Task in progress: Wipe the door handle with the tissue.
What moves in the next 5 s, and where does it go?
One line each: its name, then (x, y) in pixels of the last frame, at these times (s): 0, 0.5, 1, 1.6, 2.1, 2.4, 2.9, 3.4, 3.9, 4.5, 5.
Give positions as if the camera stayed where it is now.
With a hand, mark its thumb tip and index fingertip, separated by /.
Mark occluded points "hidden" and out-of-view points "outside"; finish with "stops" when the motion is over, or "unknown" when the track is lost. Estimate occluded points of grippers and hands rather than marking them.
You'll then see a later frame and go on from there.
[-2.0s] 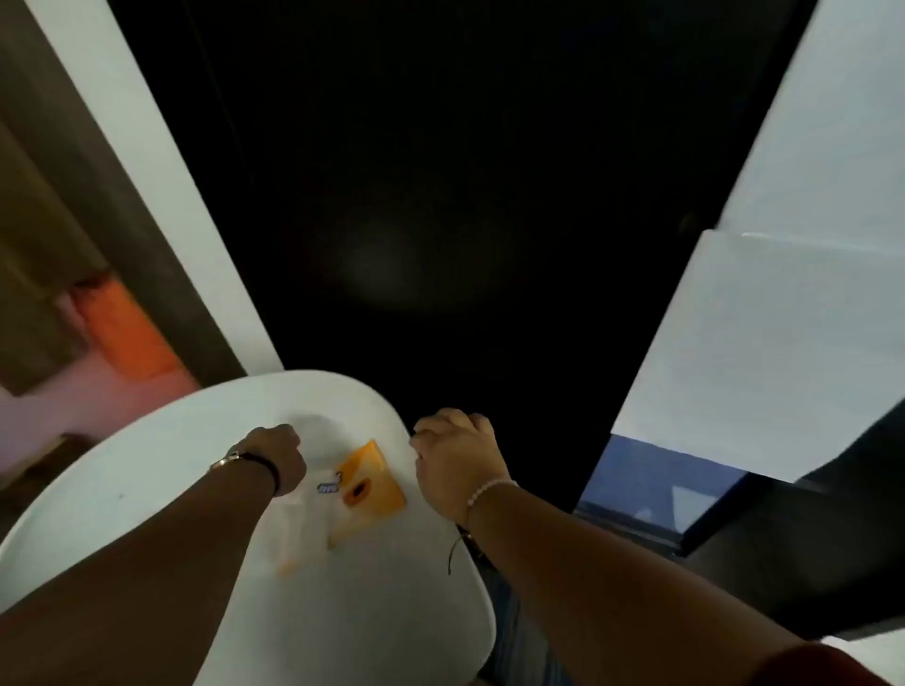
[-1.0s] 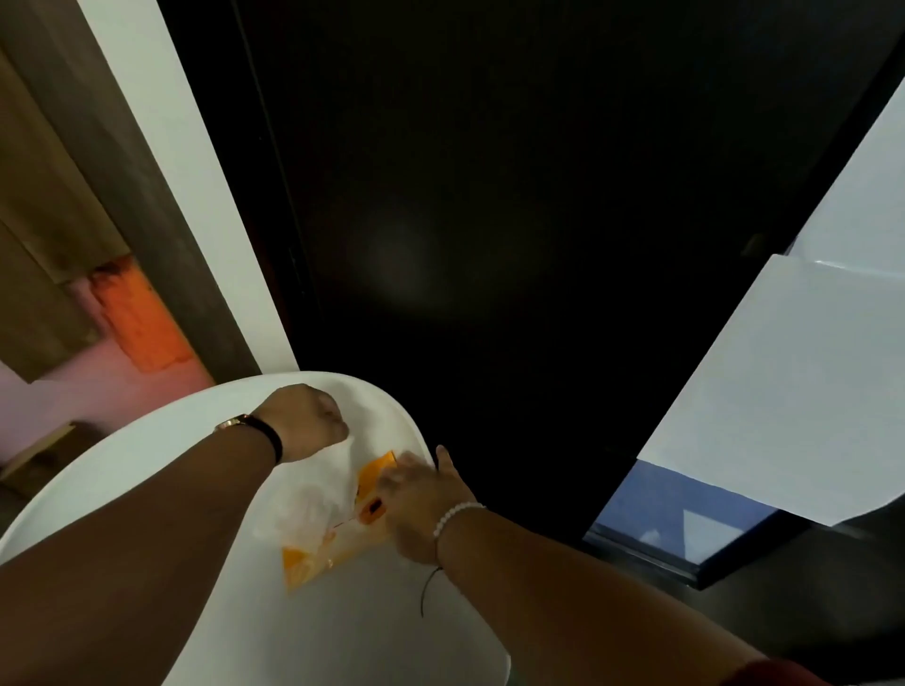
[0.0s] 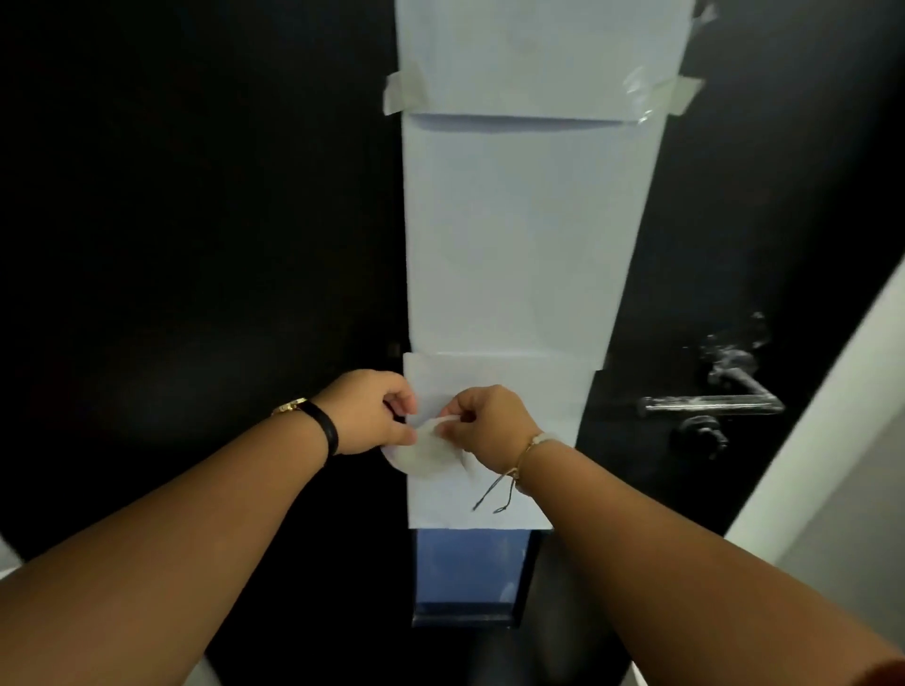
white tissue: (426, 450) (609, 425) (684, 391) (705, 374) (714, 384) (747, 419) (734, 410) (729, 406) (734, 419) (642, 427) hidden
left hand: (420, 437)/(420, 415) (573, 386)/(582, 380) (558, 420)/(571, 425) (656, 311)/(660, 346) (642, 325)/(648, 336) (631, 345)/(640, 345) (626, 345)/(641, 343) (638, 350)/(650, 345) (631, 351)/(645, 345) (630, 361)/(637, 356) (674, 355)/(666, 373)
right hand: (438, 425)/(439, 425) (617, 371)/(632, 378) (769, 317)/(774, 335) (769, 307)/(756, 301) (727, 344)/(706, 345) (631, 412)/(633, 419) (611, 399)/(639, 427) (610, 390)/(622, 405) (623, 393)/(639, 419) (654, 424)/(649, 407) (648, 417)/(642, 395)

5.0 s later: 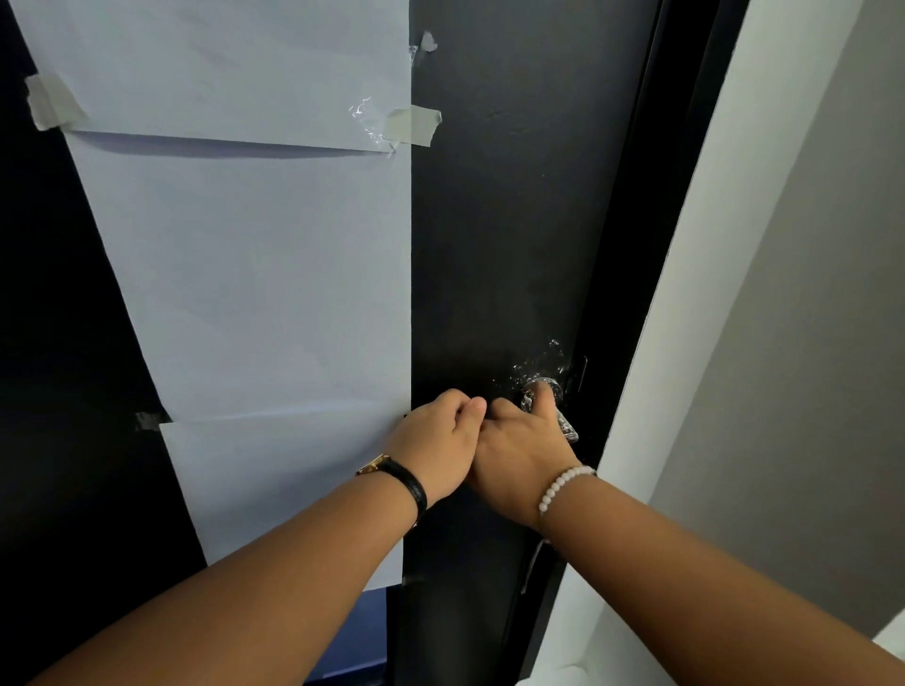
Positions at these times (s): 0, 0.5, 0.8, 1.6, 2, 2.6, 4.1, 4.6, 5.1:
white tissue: hidden hidden hidden (548, 441) (558, 422) (542, 412) (520, 409) (558, 459) (542, 469)
left hand: (477, 392)/(478, 408) (479, 372)/(491, 399) (480, 380)/(482, 402) (505, 394)/(510, 395) (508, 392)/(507, 327) (503, 397)/(509, 325) stops
right hand: (462, 459)/(460, 433) (476, 446)/(488, 440) (485, 461)/(492, 446) (548, 468)/(545, 414) (550, 429)/(548, 410) (550, 431)/(546, 420) (514, 387)/(526, 390) (551, 389)/(547, 398) (525, 394)/(529, 417)

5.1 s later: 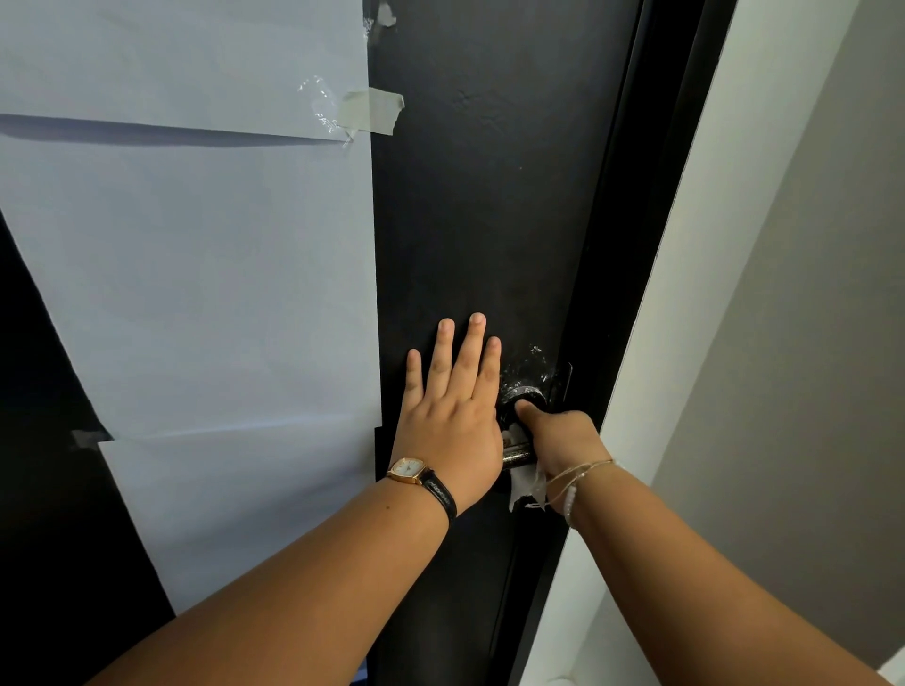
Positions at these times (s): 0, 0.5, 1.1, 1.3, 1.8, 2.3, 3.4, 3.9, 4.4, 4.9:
white tissue: (525, 484) (542, 402) (525, 362) (573, 382) (506, 383) (506, 383) (544, 394) (510, 398) (542, 391) (537, 481)
right hand: (506, 403)/(512, 427) (515, 421)/(532, 398) (532, 380)/(523, 373) (508, 410)/(493, 416) (501, 381)/(510, 382) (516, 391)/(508, 387) (546, 392)/(545, 382) (518, 414)/(498, 393) (527, 416)/(538, 384) (536, 387)/(534, 396)

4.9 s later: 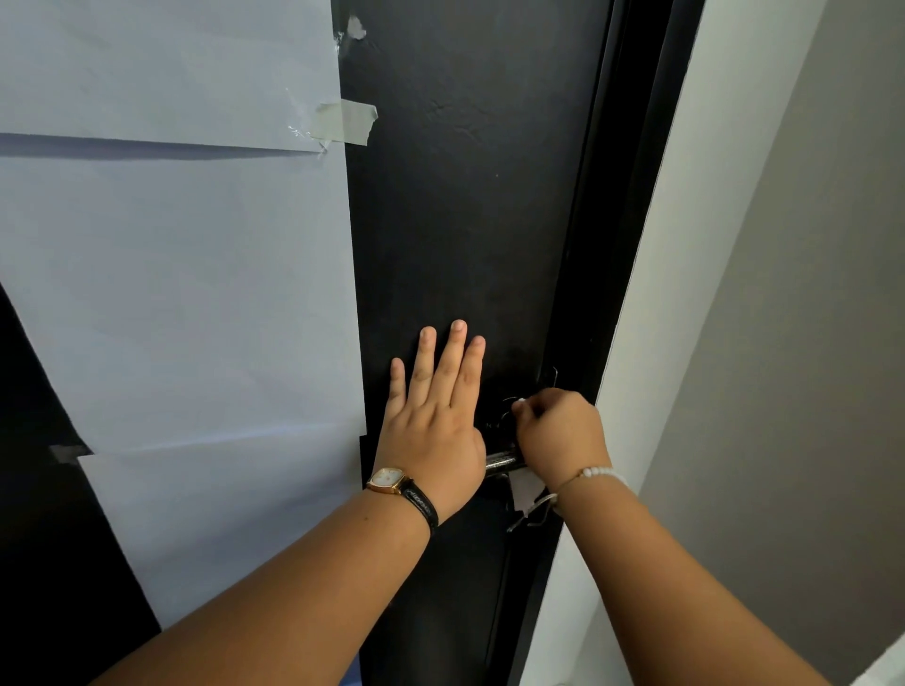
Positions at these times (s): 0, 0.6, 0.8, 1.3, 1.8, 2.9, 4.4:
white tissue: (525, 487) (510, 401) (533, 491) (505, 410) (513, 482) (506, 480) (501, 452)
right hand: (522, 392)/(520, 401) (513, 388)/(519, 396) (518, 399)/(528, 445) (510, 409)/(504, 414) (513, 404)/(499, 418) (509, 413)/(505, 414) (518, 450)/(514, 442)

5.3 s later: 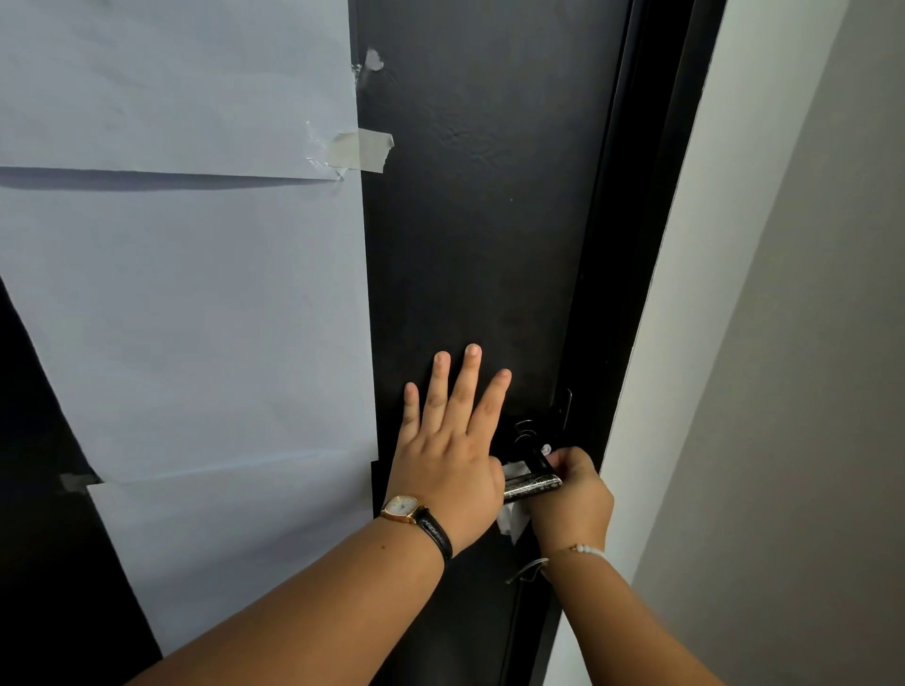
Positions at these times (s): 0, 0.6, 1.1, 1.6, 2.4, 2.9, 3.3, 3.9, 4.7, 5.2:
white tissue: (515, 506) (533, 512) (536, 431) (521, 421) (510, 416) (507, 418) (505, 420) (495, 433) (505, 431) (511, 430)
left hand: (475, 459)/(494, 369) (473, 456)/(496, 367) (475, 454)/(494, 365) (475, 448)/(501, 360) (462, 454)/(499, 365) (447, 449)/(480, 367) (431, 447)/(477, 363) (461, 439)/(487, 359) (464, 446)/(470, 358) (460, 448)/(469, 358)
right hand: (543, 470)/(542, 471) (544, 450)/(539, 442) (530, 412)/(528, 410) (522, 425)/(515, 417) (522, 412)/(519, 408) (498, 433)/(489, 430) (513, 410)/(521, 416) (510, 427)/(515, 421) (492, 432)/(497, 436) (492, 432)/(531, 424)

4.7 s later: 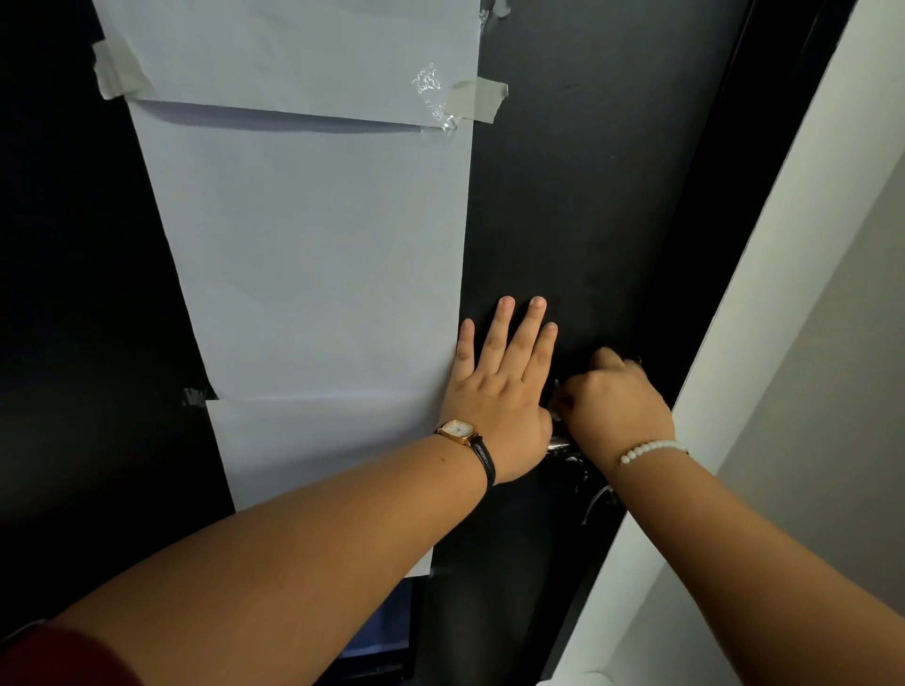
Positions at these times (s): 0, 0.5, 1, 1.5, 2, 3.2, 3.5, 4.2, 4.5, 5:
white tissue: (573, 390) (579, 390) (577, 393) (574, 401) (592, 395) (588, 420) (575, 412) (568, 423) (622, 420) (582, 405)
left hand: (535, 399)/(550, 315) (531, 400)/(548, 316) (529, 403)/(547, 318) (532, 401)/(548, 315) (530, 398)/(565, 315) (529, 398)/(564, 316) (530, 398)/(567, 318) (530, 398)/(565, 317) (531, 398)/(568, 319) (533, 410)/(561, 351)
right hand: (558, 390)/(561, 395) (560, 390)/(598, 386) (565, 390)/(617, 374) (567, 399)/(614, 392) (583, 388)/(595, 400) (592, 409)/(604, 424) (582, 388)/(592, 403) (596, 388)/(599, 412) (617, 415)/(618, 439) (557, 440)/(561, 443)

